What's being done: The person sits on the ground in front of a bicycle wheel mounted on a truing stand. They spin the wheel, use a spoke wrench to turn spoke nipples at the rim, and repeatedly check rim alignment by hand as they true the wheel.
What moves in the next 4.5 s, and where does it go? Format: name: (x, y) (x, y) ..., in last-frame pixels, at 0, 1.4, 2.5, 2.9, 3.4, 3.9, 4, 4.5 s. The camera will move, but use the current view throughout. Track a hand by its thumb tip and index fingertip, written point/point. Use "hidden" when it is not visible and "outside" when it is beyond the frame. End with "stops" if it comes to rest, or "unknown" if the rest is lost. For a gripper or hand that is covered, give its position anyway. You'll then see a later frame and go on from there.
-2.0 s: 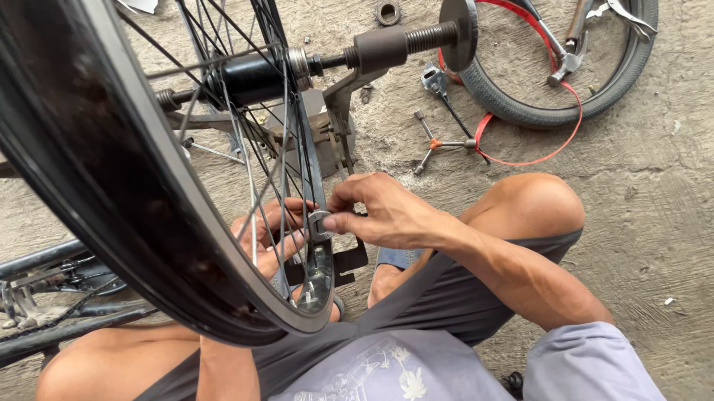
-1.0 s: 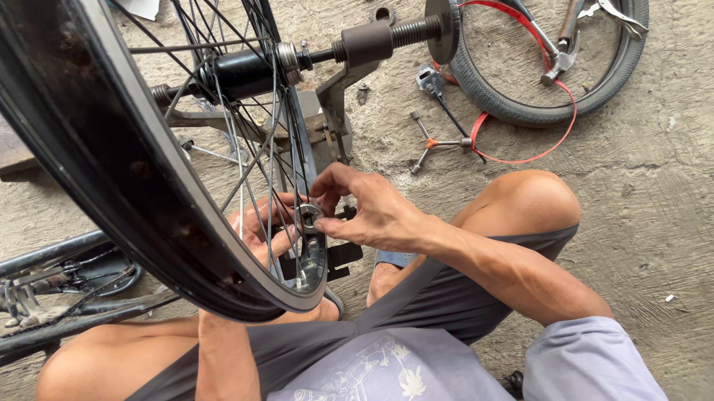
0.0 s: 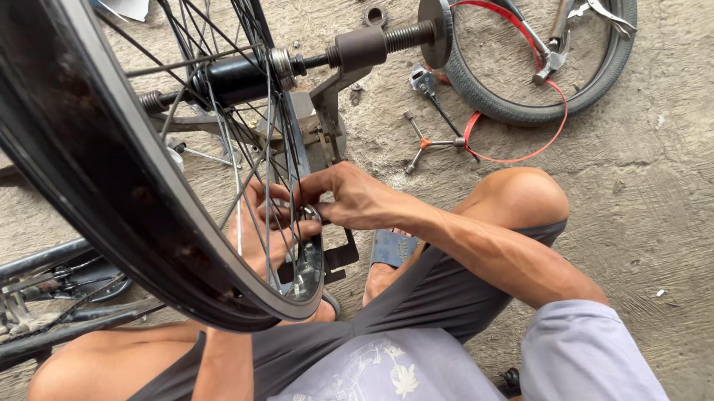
round metal spoke wrench: (310, 213) (296, 216) (294, 205) (329, 189) (307, 220) stops
left hand: (315, 222)/(283, 193) (287, 217)/(295, 199) (298, 214)/(286, 189) (292, 201)/(287, 195) (290, 233)/(289, 207) (291, 227)/(293, 213) (291, 230)/(295, 217) (267, 201)/(278, 201)
right hand: (310, 217)/(294, 208) (300, 232)/(311, 214) (304, 202)/(296, 191) (332, 187)/(324, 169) (317, 225)/(317, 209) (311, 224)/(310, 202) (311, 223)/(309, 201) (318, 205)/(302, 203)

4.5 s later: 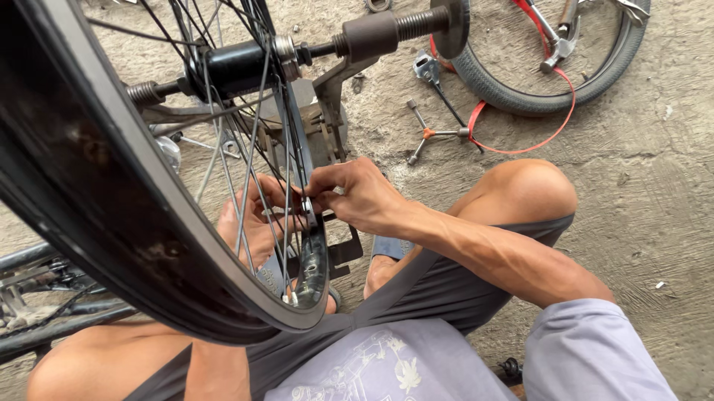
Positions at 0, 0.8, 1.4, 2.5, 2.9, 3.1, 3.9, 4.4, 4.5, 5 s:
round metal spoke wrench: (309, 209) (317, 212) (294, 215) (299, 212) (296, 206) (307, 183) (304, 207) (304, 205) (307, 203) (321, 174)
left hand: (271, 195)/(281, 195) (263, 199)/(285, 191) (288, 228)/(294, 204) (288, 228)/(289, 216) (305, 215)/(294, 206) (294, 202)/(282, 170) (295, 215)/(299, 197) (311, 220)/(298, 207) (319, 214)/(287, 202) (285, 191)/(284, 183)
right hand: (322, 199)/(306, 197) (327, 212)/(319, 196) (311, 228)/(307, 207) (312, 206)/(307, 197) (302, 195)/(286, 189) (315, 180)/(307, 168) (310, 223)/(323, 206) (314, 204)/(303, 196) (312, 206)/(296, 199) (330, 173)/(321, 164)

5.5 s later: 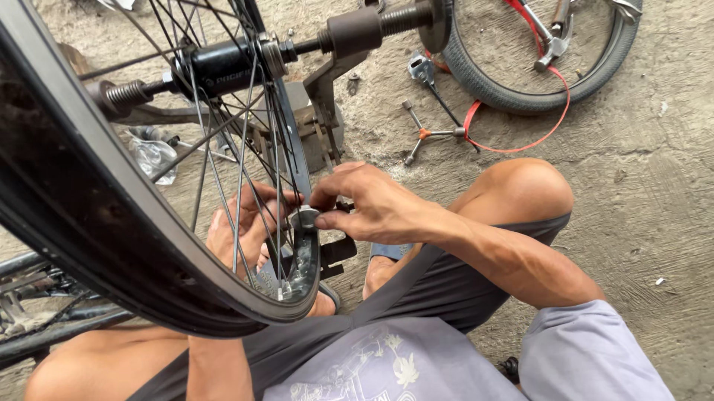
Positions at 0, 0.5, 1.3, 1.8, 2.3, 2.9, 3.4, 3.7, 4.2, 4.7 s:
round metal spoke wrench: (306, 218) (296, 220) (293, 212) (287, 202) (316, 179) (304, 217) (300, 211) (301, 212) (307, 191) (304, 221)
left hand: (280, 207)/(285, 200) (284, 233)/(289, 208) (281, 219)/(286, 206) (287, 204)/(285, 220) (289, 197)/(282, 182) (283, 227)/(284, 200) (286, 223)/(289, 215) (299, 224)/(283, 209) (293, 209)/(274, 181) (276, 203)/(288, 194)
right hand: (320, 226)/(315, 207) (308, 225)/(304, 209) (305, 212)/(303, 198) (294, 198)/(293, 192) (323, 182)/(319, 158) (316, 225)/(310, 205) (314, 213)/(311, 204) (314, 203)/(304, 197) (302, 193)/(287, 176) (320, 224)/(308, 205)

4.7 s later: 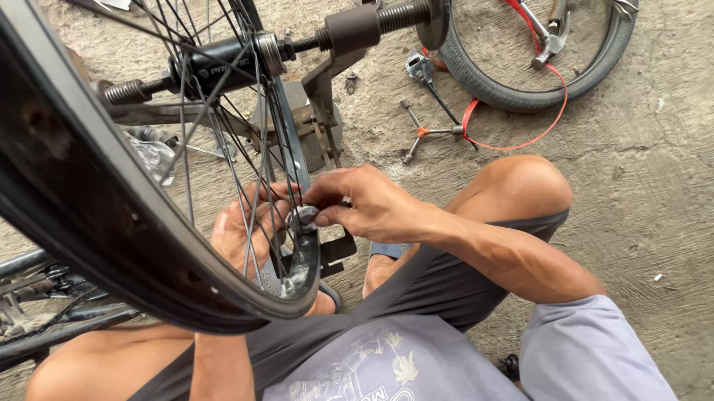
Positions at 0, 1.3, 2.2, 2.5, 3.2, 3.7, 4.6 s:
round metal spoke wrench: (303, 218) (289, 207) (322, 190) (305, 214) (303, 208) (300, 201) (325, 181)
left hand: (275, 201)/(287, 192) (289, 221)/(290, 195) (296, 202)/(290, 175) (278, 213)/(282, 201) (296, 218)/(296, 195) (312, 220)/(279, 192) (286, 196)/(287, 195)
right hand: (319, 222)/(308, 203) (302, 196)/(295, 194) (335, 190)/(328, 180) (312, 223)/(313, 204) (317, 202)/(310, 196) (310, 202)/(288, 199) (330, 186)/(331, 178)

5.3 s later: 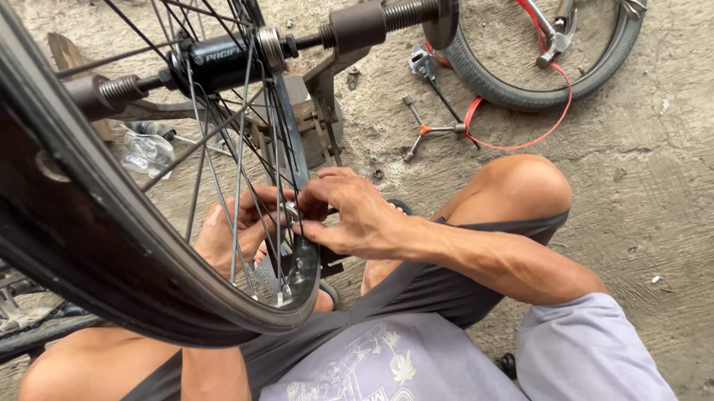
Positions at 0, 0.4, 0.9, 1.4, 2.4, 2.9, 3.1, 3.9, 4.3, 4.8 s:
round metal spoke wrench: (291, 213) (293, 212) (294, 214) (292, 203) (325, 186) (305, 213) (302, 213) (298, 205) stops
left hand: (284, 214)/(289, 198) (284, 217)/(292, 201) (281, 226)/(290, 212) (307, 211)/(281, 207) (292, 212)/(285, 198) (292, 216)/(288, 201) (289, 222)/(287, 199) (310, 214)/(282, 190) (291, 221)/(288, 210) (307, 213)/(274, 194)
right hand: (302, 230)/(308, 215) (309, 219)/(306, 204) (302, 211)/(307, 177) (309, 201)/(301, 179) (318, 202)/(339, 191) (322, 216)/(312, 197) (319, 219)/(314, 199) (309, 198)/(290, 197) (314, 221)/(304, 198) (311, 199)/(295, 196)

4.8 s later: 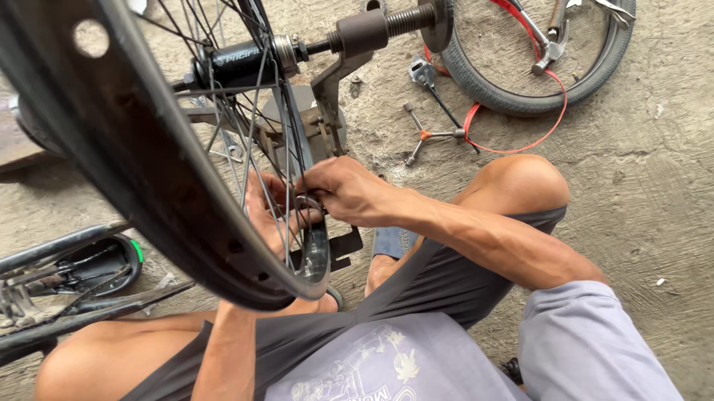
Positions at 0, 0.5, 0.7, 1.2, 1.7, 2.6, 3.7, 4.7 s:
round metal spoke wrench: (308, 204) (309, 205) (310, 206) (306, 208) (297, 205) (316, 176) (309, 206) (308, 203)
left hand: (315, 210)/(284, 193) (291, 213)/(297, 205) (279, 191)/(290, 191) (298, 209)/(297, 191) (293, 207)/(300, 191) (292, 194)/(288, 170) (300, 204)/(301, 187) (299, 209)/(302, 193)
right hand: (319, 196)/(304, 194) (320, 211)/(309, 195) (324, 213)/(318, 196) (320, 220)/(309, 199) (312, 224)/(309, 201) (323, 176)/(314, 163) (317, 214)/(315, 193) (315, 210)/(315, 185)

